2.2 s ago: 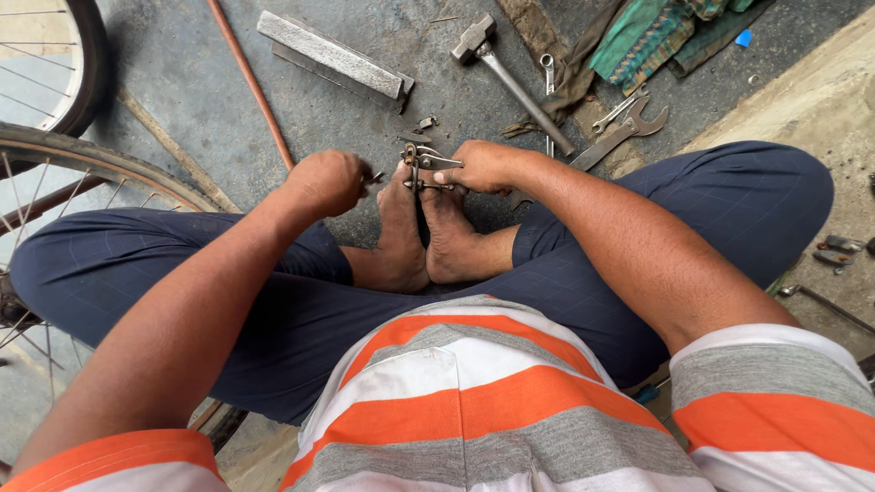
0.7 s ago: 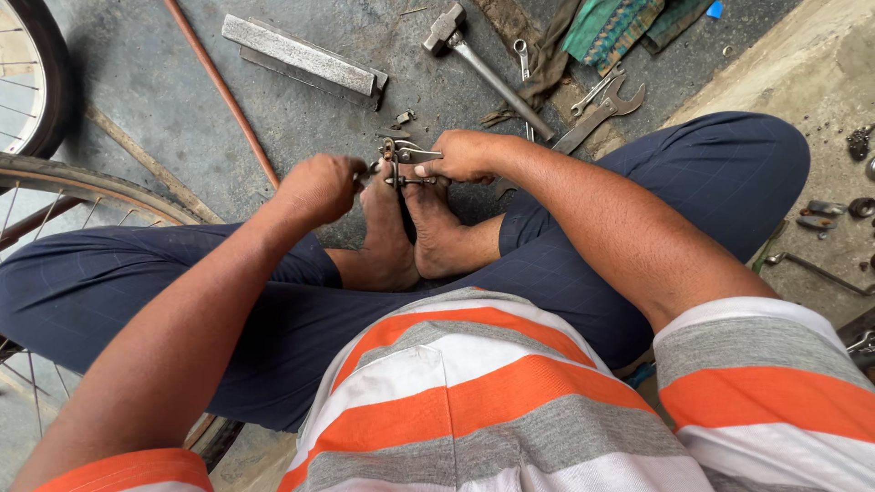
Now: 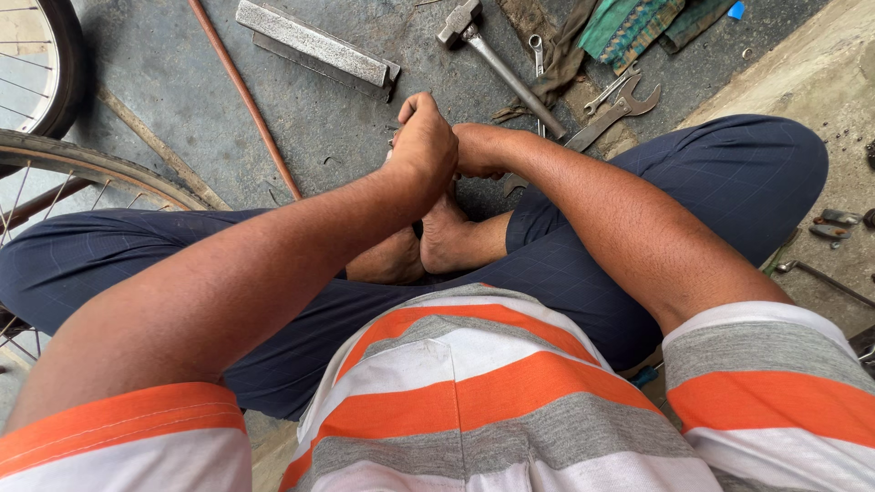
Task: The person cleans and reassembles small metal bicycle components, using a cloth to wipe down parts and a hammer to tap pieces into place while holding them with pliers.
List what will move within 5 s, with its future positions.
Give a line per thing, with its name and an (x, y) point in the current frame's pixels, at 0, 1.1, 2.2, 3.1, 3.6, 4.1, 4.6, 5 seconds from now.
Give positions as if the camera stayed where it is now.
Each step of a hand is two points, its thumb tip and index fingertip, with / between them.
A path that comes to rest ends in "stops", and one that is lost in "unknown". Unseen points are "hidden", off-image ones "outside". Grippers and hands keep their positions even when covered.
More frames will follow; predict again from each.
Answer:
metal bicycle brake caliper: hidden (402, 151) (401, 150) (398, 152) (392, 153) (384, 138) (405, 161) (405, 161)
metal pliers: hidden (426, 144) (423, 144) (429, 126) (463, 106) (513, 107) stops
left hand: (411, 187)/(398, 159) (397, 150)/(384, 153) (394, 147)/(382, 152) (390, 148)/(389, 141) (387, 143)/(386, 142) (374, 111)/(381, 109) (363, 109)/(378, 104) (427, 76)/(431, 58)
right hand: (444, 165)/(463, 174) (423, 166)/(452, 181) (422, 164)/(447, 181) (443, 148)/(465, 167) (493, 123)/(499, 113) (490, 151)/(485, 136) (481, 103)/(474, 95) (443, 57)/(431, 56)

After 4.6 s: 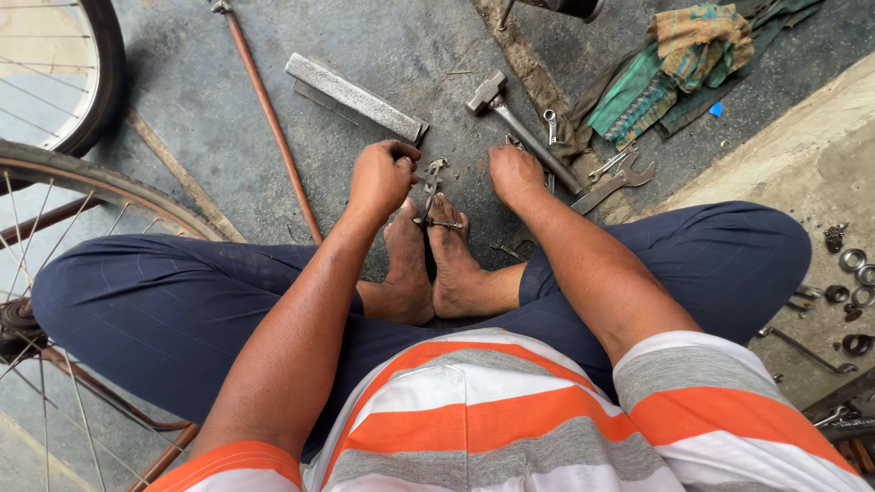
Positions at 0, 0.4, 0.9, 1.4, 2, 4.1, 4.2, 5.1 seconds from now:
metal bicycle brake caliper: (431, 193) (431, 193) (431, 193) (431, 193) (431, 193) hidden hidden (489, 170)
small dark wrench: hidden (476, 141) (517, 125) (597, 150) (651, 195) hidden hidden hidden
left hand: (405, 163)/(418, 160) (469, 146)/(475, 132) (447, 148)/(445, 150) (431, 135)/(434, 123) (423, 143)/(420, 138) unknown
right hand: (501, 168)/(495, 160) (479, 129)/(468, 127) (525, 99)/(513, 116) (609, 118)/(588, 135) (705, 167)/(646, 164) outside outside (727, 236)/(740, 214)

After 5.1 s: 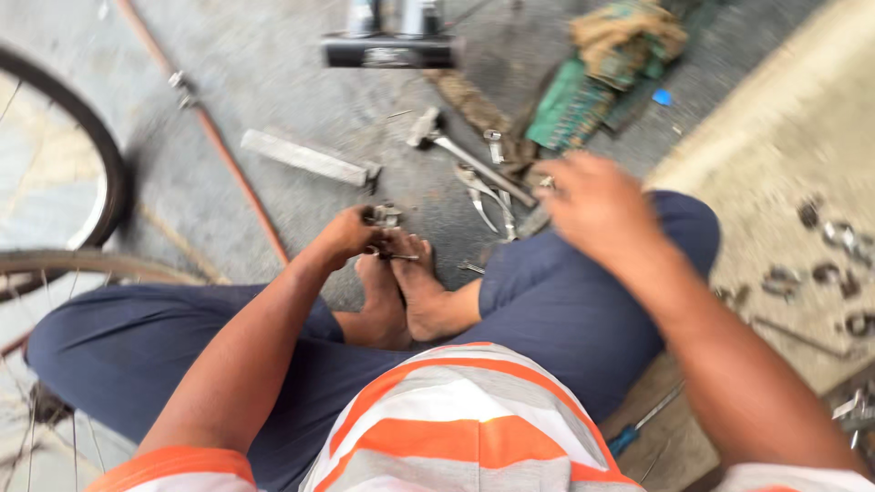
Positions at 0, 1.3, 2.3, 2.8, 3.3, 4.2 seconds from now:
metal bicycle brake caliper: (386, 232) (369, 228) (373, 234) (369, 214) (327, 223) (331, 215)
steel hammer: (462, 154) (462, 154) (462, 154) (462, 154) (440, 131) (371, 160)
left hand: (382, 232)/(385, 220) (313, 228)/(314, 212) (360, 237)/(361, 224) (357, 243)/(348, 229) (318, 234)/(307, 226) (319, 232)/(313, 233)
right hand: (547, 202)/(546, 181) (347, 240)/(333, 199) (393, 183)/(401, 176) (365, 192)/(366, 195) (411, 146)/(417, 124) (334, 207)/(339, 192)

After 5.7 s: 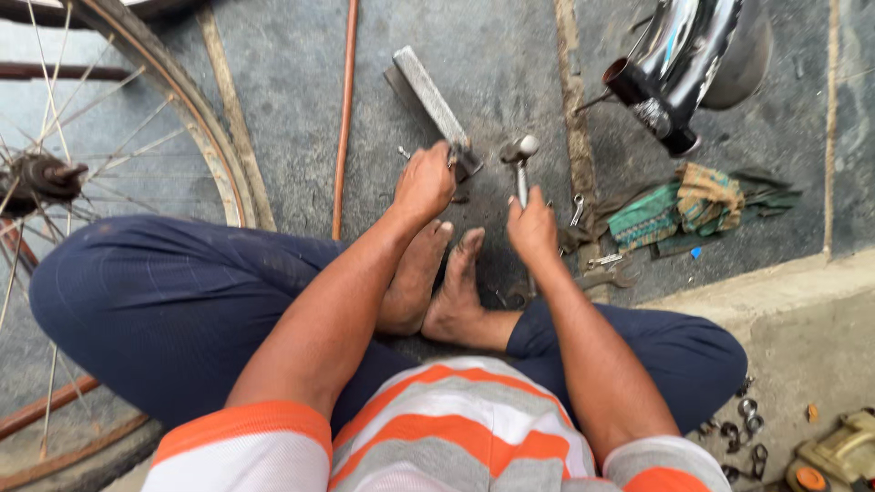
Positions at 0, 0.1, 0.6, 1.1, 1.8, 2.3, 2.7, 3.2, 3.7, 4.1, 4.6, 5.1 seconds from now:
metal bicycle brake caliper: (450, 154) (448, 124) (430, 161) (440, 156) (423, 138) (423, 147) (430, 152) (440, 145) (443, 151) (443, 166) (477, 183) (462, 232)
metal pliers: (548, 229) (548, 229) (548, 229) (548, 229) (548, 229) (548, 229) (548, 229) (548, 229) (548, 229) (548, 229) (548, 229) (535, 245)
steel hammer: (522, 184) (525, 182) (522, 186) (519, 179) (487, 151) (486, 140) (483, 163) (487, 154) (484, 171) (542, 186) (571, 194) (571, 194)
left hand: (445, 157)/(445, 146) (436, 155)/(439, 131) (451, 193)/(443, 147) (457, 176)/(443, 173) (438, 149)/(431, 149) (436, 166)/(422, 162) (435, 188)/(431, 173) (434, 189)/(427, 171) (429, 193)/(423, 183) (442, 190)/(436, 175) (507, 242)/(497, 166) (483, 230)/(481, 240)
right hand: (511, 189)/(526, 190) (515, 193)/(528, 194) (507, 193)/(518, 197) (503, 197)/(517, 199) (485, 167)/(501, 164) (486, 156)/(502, 151) (486, 175)/(503, 160) (494, 169)/(513, 153) (492, 184)/(508, 172) (530, 189)/(540, 186) (496, 301)/(508, 289) (521, 240)/(529, 222)

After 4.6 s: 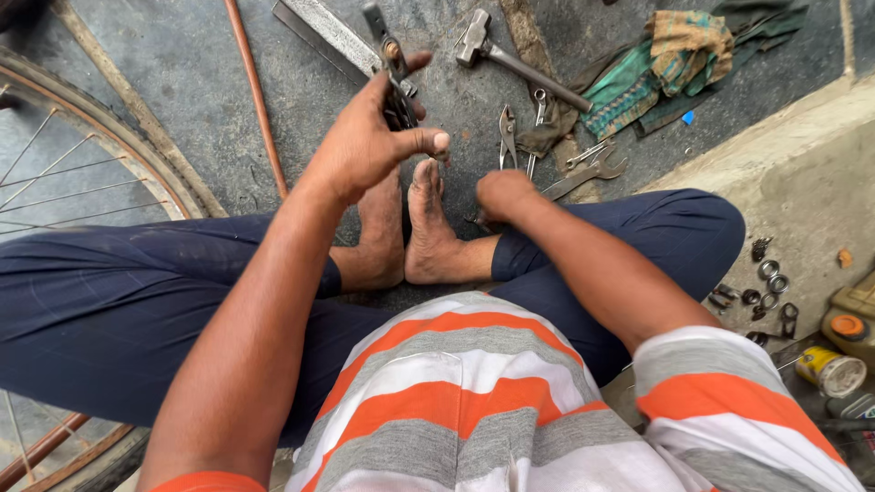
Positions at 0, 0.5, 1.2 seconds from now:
metal bicycle brake caliper: (398, 85) (406, 149) (456, 181)
metal pliers: (507, 138) (501, 143) (535, 133)
left hand: (450, 144)/(418, 57) (426, 140)/(432, 153) (468, 180)/(466, 201)
right hand: (486, 217)/(496, 201) (494, 144)/(497, 122) (518, 153)/(507, 136)

